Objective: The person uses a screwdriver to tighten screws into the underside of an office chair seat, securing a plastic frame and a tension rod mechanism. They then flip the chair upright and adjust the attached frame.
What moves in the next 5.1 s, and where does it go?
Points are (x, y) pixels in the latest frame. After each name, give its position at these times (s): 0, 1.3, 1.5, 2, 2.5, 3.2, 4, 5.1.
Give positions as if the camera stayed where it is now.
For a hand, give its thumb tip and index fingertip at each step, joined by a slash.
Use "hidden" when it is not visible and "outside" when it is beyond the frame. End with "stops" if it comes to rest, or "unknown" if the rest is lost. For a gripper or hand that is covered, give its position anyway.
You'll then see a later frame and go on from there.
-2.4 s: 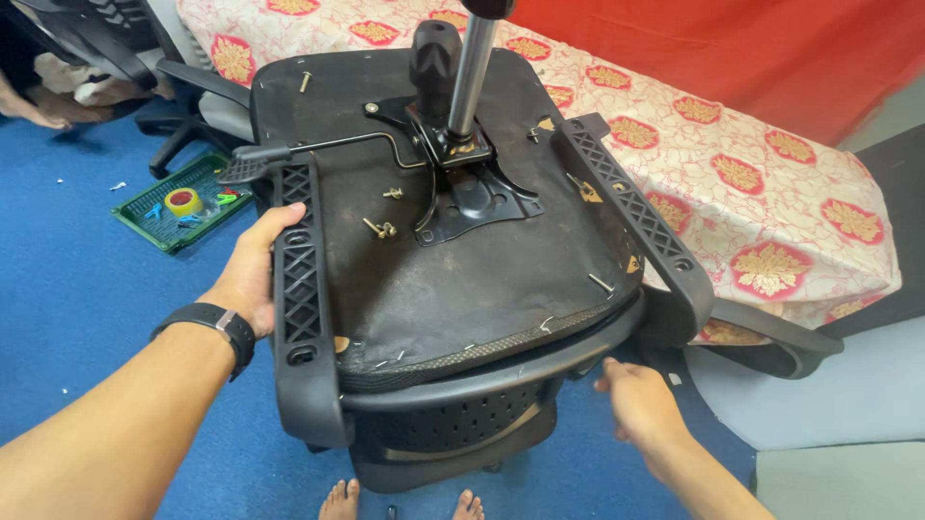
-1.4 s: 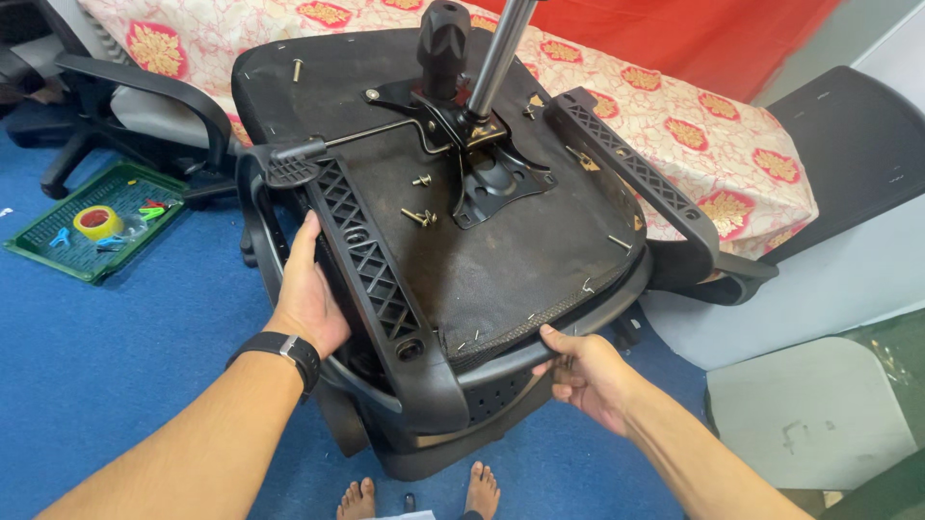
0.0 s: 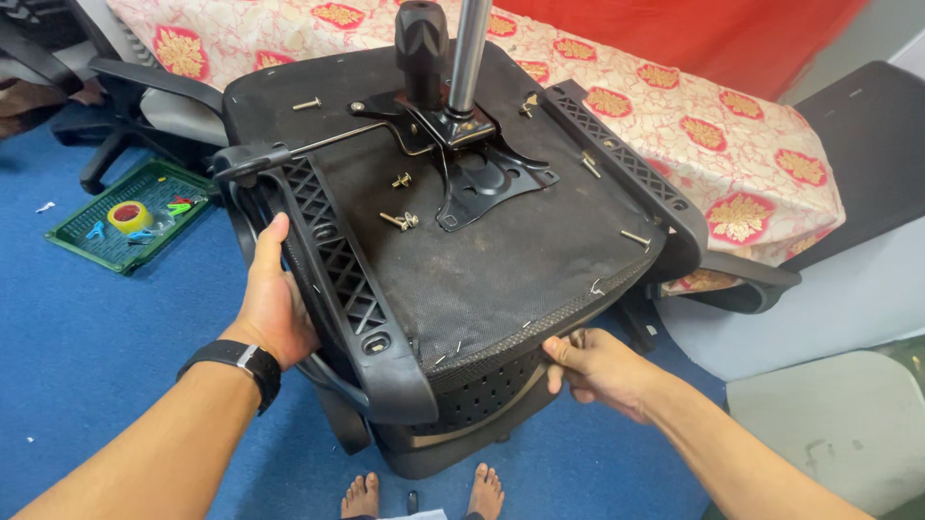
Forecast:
black plastic armrest frame: (335, 263) (327, 262) (323, 260) (324, 259) (322, 255) (315, 248) (326, 246) (333, 251)
left hand: (279, 210)/(361, 256) (331, 232)/(355, 251) (323, 229)/(347, 247) (299, 208)/(344, 239) (287, 207)/(346, 240) (310, 222)/(347, 248) (334, 233)/(355, 251) (338, 235)/(354, 251)
right hand: (546, 339)/(543, 365) (650, 164)/(622, 186) (635, 156)/(614, 188) (631, 158)/(601, 189) (634, 153)/(603, 184) (629, 153)/(607, 181) (625, 161)/(607, 186) (631, 156)/(605, 192)

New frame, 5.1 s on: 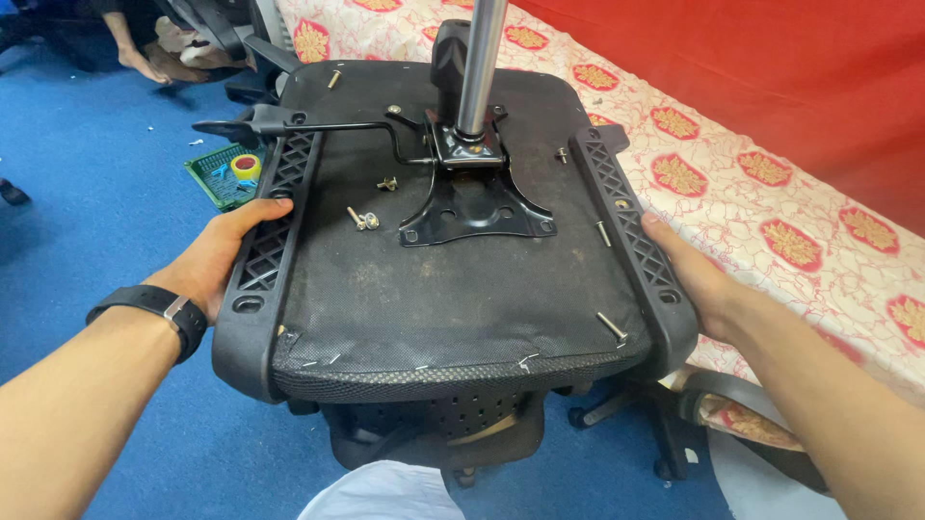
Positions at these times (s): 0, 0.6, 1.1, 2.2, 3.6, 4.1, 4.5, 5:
black plastic armrest frame: (272, 217) (273, 215) (265, 220) (243, 205) (242, 213) (247, 211) (258, 210) (255, 214)
left hand: (283, 204)/(305, 226) (284, 196)/(308, 222) (246, 190)/(311, 228) (235, 200)/(287, 225) (249, 211)/(281, 226) (232, 176)/(302, 227) (244, 171)/(301, 219) (256, 196)/(293, 214)
right hand: (650, 223)/(616, 256) (669, 225)/(687, 230) (358, 274)/(339, 277) (201, 331)/(262, 315) (202, 346)/(268, 324) stops

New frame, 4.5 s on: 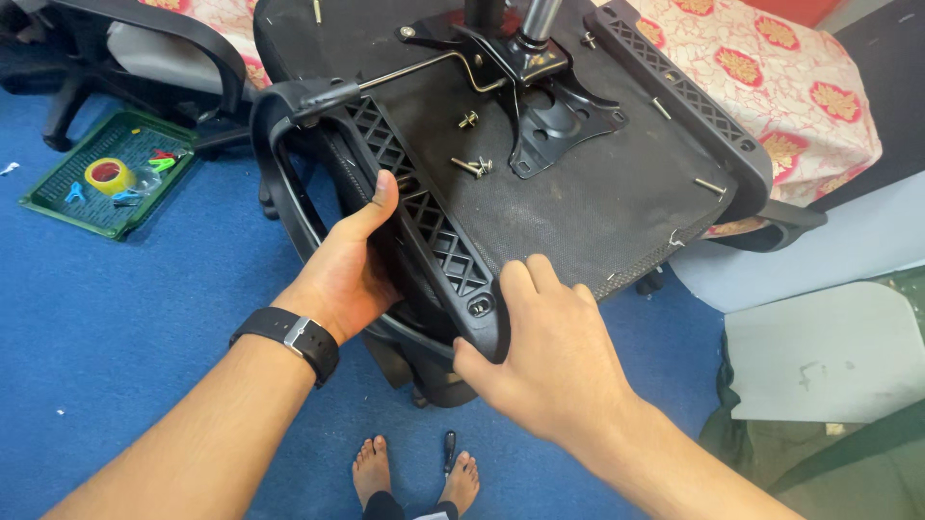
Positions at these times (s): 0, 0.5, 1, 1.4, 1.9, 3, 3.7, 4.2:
black plastic armrest frame: (422, 209) (422, 214) (423, 220) (426, 229) (415, 222) (419, 217) stops
silver screw: hidden hidden hidden hidden (537, 307) (492, 312) (491, 317) hidden
left hand: (381, 174)/(419, 207) (412, 197)/(426, 203) (416, 205)/(429, 207) (426, 206)/(432, 211) (422, 204)/(429, 204) (422, 200)/(428, 204) (429, 202)/(432, 207) (430, 200)/(433, 210)
right hand: (465, 349)/(512, 309) (463, 356)/(511, 309) (470, 346)/(527, 290) (464, 346)/(507, 284) (537, 289)/(519, 270) (506, 313)/(493, 298) (506, 310)/(485, 297) (474, 317)/(501, 306)

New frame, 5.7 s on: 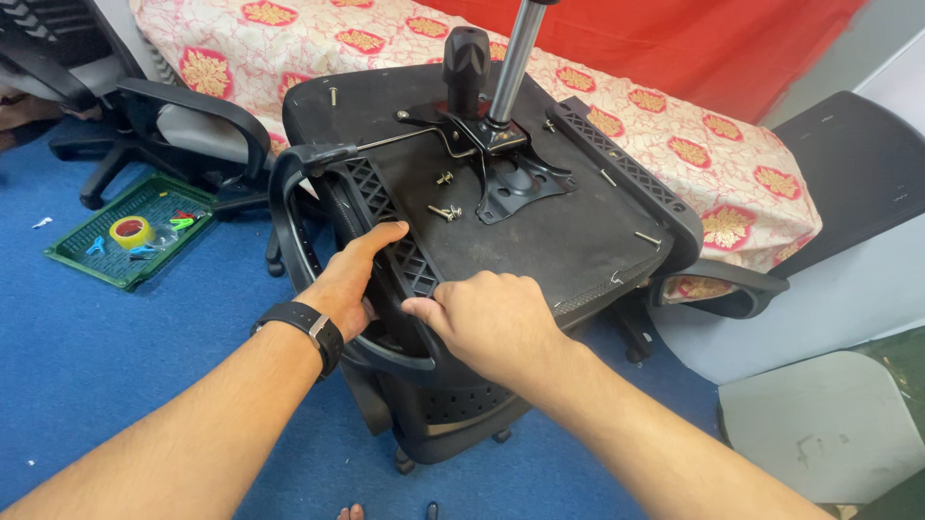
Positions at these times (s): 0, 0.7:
right hand: (405, 306)/(456, 323) (431, 317)/(433, 311)

